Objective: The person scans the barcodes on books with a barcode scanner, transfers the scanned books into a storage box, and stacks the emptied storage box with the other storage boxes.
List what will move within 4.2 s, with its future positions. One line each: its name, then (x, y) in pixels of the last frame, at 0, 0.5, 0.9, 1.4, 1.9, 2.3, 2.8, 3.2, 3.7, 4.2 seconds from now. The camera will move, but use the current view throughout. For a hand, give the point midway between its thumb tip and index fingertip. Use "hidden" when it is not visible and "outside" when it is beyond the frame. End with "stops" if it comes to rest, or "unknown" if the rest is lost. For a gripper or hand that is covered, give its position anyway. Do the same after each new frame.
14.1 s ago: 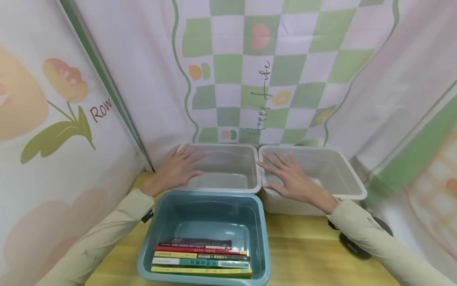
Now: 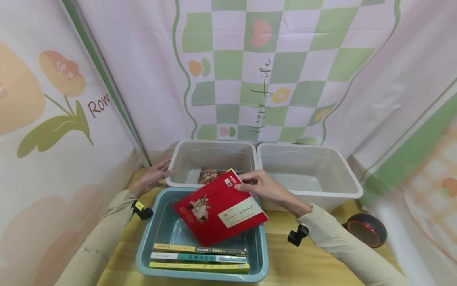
red book with white label: (221, 208) (237, 194) (243, 191) (253, 186) (267, 179) (276, 173) (284, 170) (295, 170) (314, 175) (331, 192)
right hand: (243, 186) (261, 171) (270, 166) (280, 157) (296, 149) (306, 144) (319, 142) (332, 142) (346, 146) (351, 162)

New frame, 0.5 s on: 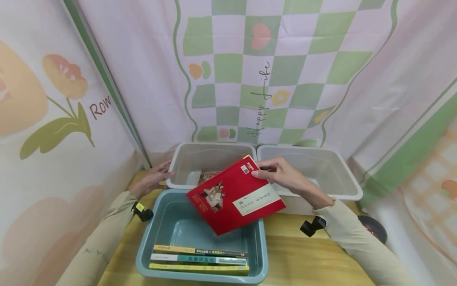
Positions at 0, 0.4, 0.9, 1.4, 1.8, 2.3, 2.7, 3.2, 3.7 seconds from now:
red book with white label: (236, 195) (243, 192) (253, 187) (266, 180) (276, 174) (284, 171) (294, 171) (313, 177) (330, 193)
right hand: (261, 173) (270, 168) (279, 159) (295, 151) (306, 146) (318, 144) (331, 144) (345, 148) (350, 164)

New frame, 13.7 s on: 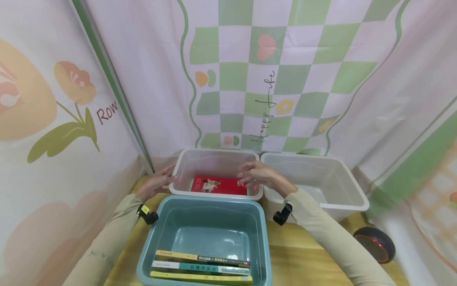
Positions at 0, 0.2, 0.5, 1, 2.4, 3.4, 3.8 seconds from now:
right hand: (249, 173) (247, 174) (245, 179) (239, 196) (233, 240) (237, 261) (246, 261)

